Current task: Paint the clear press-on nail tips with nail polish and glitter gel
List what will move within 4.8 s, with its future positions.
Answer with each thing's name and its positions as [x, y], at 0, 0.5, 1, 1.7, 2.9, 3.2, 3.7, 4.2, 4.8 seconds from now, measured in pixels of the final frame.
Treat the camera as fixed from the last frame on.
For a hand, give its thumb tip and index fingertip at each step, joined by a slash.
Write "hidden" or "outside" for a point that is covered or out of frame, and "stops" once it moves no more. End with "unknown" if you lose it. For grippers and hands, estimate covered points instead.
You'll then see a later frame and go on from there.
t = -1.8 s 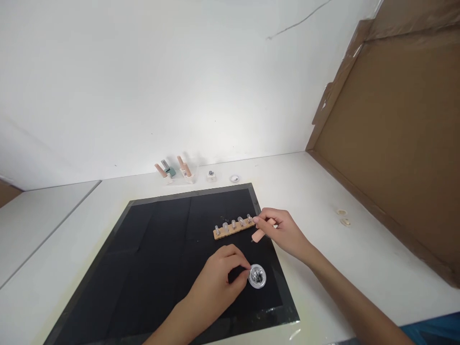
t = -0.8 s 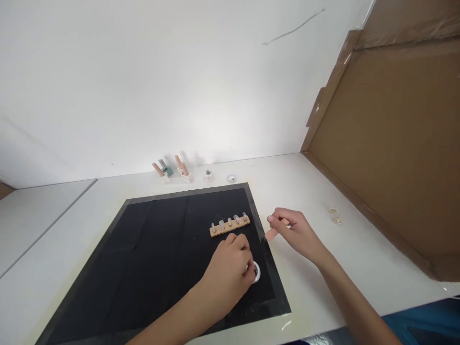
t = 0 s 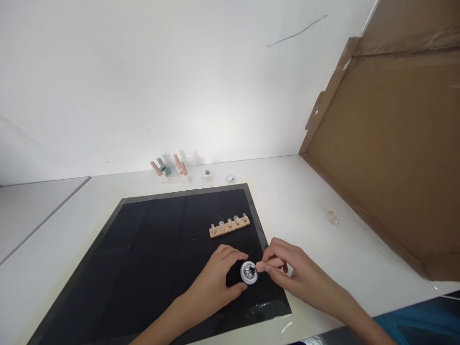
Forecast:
small white jar of glitter gel: [249, 273] [250, 274] [250, 276] [250, 278] [249, 277] [249, 278] [244, 264] [229, 255] [224, 255]
peach-handled nail polish brush: [270, 265] [268, 266] [261, 262] [256, 265] [260, 290] [264, 283] [266, 249] [245, 240] [242, 243]
left hand: [240, 287]/[250, 263] [244, 287]/[251, 264] [250, 292]/[251, 273] [253, 295]/[247, 275] [249, 279]/[244, 281] [248, 284]/[245, 278] [241, 277]/[246, 255] [226, 265]/[231, 247] [225, 256]/[226, 244]
right hand: [267, 263]/[265, 274] [266, 266]/[268, 273] [254, 259]/[262, 269] [247, 259]/[258, 269] [252, 277]/[263, 294] [254, 269]/[268, 290] [257, 237]/[271, 252] [234, 239]/[245, 246] [233, 244]/[240, 250]

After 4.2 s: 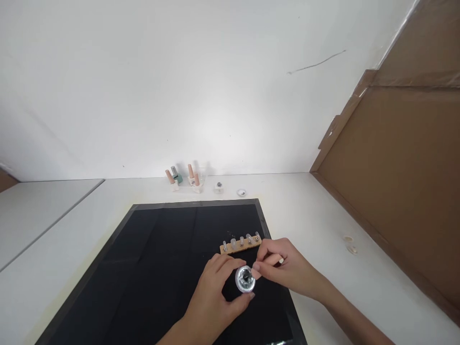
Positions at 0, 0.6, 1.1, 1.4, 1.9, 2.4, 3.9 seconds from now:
left hand: [242, 290]/[248, 271] [241, 280]/[244, 266] [238, 276]/[242, 268] [238, 278]/[240, 268] [240, 279]/[240, 265] [242, 278]/[242, 266] [242, 279]/[237, 268]
right hand: [254, 263]/[265, 272] [252, 268]/[258, 275] [252, 267]/[258, 276] [258, 262]/[262, 271] [259, 273]/[258, 278] [260, 278]/[254, 282] [255, 268]/[255, 271]

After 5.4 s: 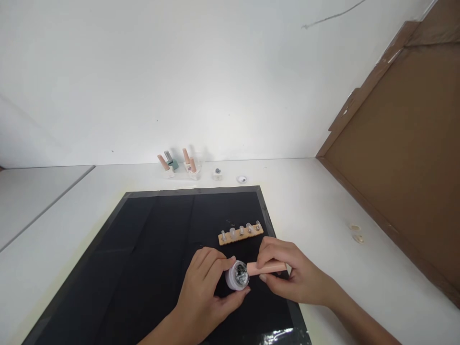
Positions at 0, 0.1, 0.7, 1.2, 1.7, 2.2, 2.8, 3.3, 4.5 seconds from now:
small white jar of glitter gel: [238, 275] [238, 275] [238, 276] [239, 277] [239, 275] [238, 276] [208, 241] [213, 229] [218, 226]
peach-handled nail polish brush: [264, 267] [265, 268] [265, 269] [267, 260] [263, 260] [265, 255] [278, 229] [278, 228] [283, 231]
left hand: [241, 276]/[238, 264] [241, 276]/[238, 265] [242, 276]/[238, 267] [242, 275]/[238, 267] [242, 276]/[238, 266] [241, 276]/[238, 268] [208, 246]/[212, 231] [206, 232]/[214, 210] [222, 248]/[219, 237]
right hand: [267, 272]/[260, 276] [267, 273]/[259, 275] [264, 275]/[260, 277] [260, 261]/[260, 263] [257, 264]/[257, 265] [261, 256]/[259, 259] [276, 223]/[272, 230] [276, 222]/[272, 229] [280, 224]/[275, 230]

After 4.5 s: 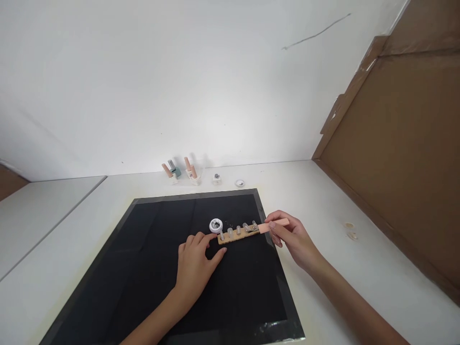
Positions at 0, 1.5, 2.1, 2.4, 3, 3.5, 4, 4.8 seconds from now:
peach-handled nail polish brush: [272, 226] [283, 216] [280, 217] stops
wooden nail tip stand: [239, 234] [260, 266] stops
left hand: [220, 246]/[218, 237] [239, 263]/[248, 229] [245, 270]/[250, 260] [245, 270]/[252, 259] [233, 273]/[241, 262] [222, 284]/[231, 270] [219, 279]/[234, 273] [219, 281]/[234, 270]
right hand: [267, 220]/[266, 226] [280, 210]/[278, 216] [277, 211]/[275, 217] [277, 211]/[276, 217] [277, 211]/[275, 217] [278, 211]/[275, 217] [277, 211]/[275, 218] [274, 212]/[272, 220]

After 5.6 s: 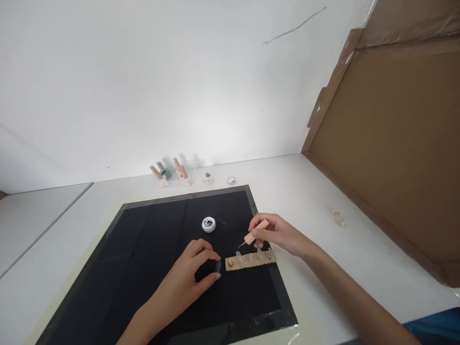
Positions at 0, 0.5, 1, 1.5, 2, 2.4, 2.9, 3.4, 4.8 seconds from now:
peach-handled nail polish brush: [255, 233] [251, 240] [255, 235] [264, 232] [263, 228] stops
clear press-on nail tip: [218, 266] [222, 264] [221, 264] [223, 264] [231, 262] stops
left hand: [214, 270]/[220, 263] [217, 268]/[223, 261] [217, 268]/[223, 261] [220, 267]/[225, 261] [228, 265]/[231, 259] [228, 265]/[230, 262] [230, 267]/[230, 260] [225, 257]/[227, 256] [231, 257]/[228, 257]
right hand: [248, 230]/[251, 235] [246, 239]/[248, 243] [249, 233]/[250, 238] [258, 232]/[259, 238] [257, 226]/[260, 232] stops

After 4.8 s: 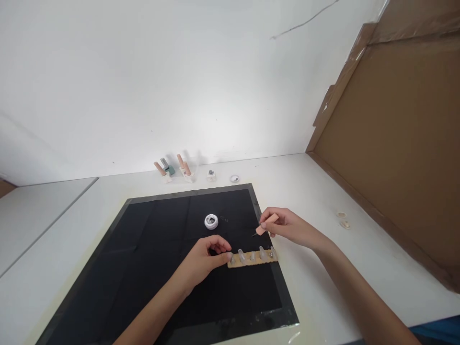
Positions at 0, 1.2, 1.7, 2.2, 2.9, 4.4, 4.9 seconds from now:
peach-handled nail polish brush: [266, 225] [266, 225] [266, 225] [267, 222] [272, 212] [275, 209] [255, 218]
wooden nail tip stand: [252, 258] [252, 258] [252, 258] [252, 258] [252, 258] [249, 255] [240, 275]
clear press-on nail tip: [231, 256] hidden hidden hidden hidden hidden [227, 234]
left hand: [233, 254]/[230, 254] [243, 257]/[240, 248] [245, 256]/[241, 248] [261, 252]/[257, 247] [261, 254]/[250, 247] [241, 263]/[238, 253] [226, 243]/[231, 250]
right hand: [258, 223]/[261, 229] [258, 224]/[261, 229] [258, 223]/[261, 228] [260, 219]/[263, 225] [267, 207]/[269, 213] [269, 203]/[270, 210] [254, 215]/[252, 218]

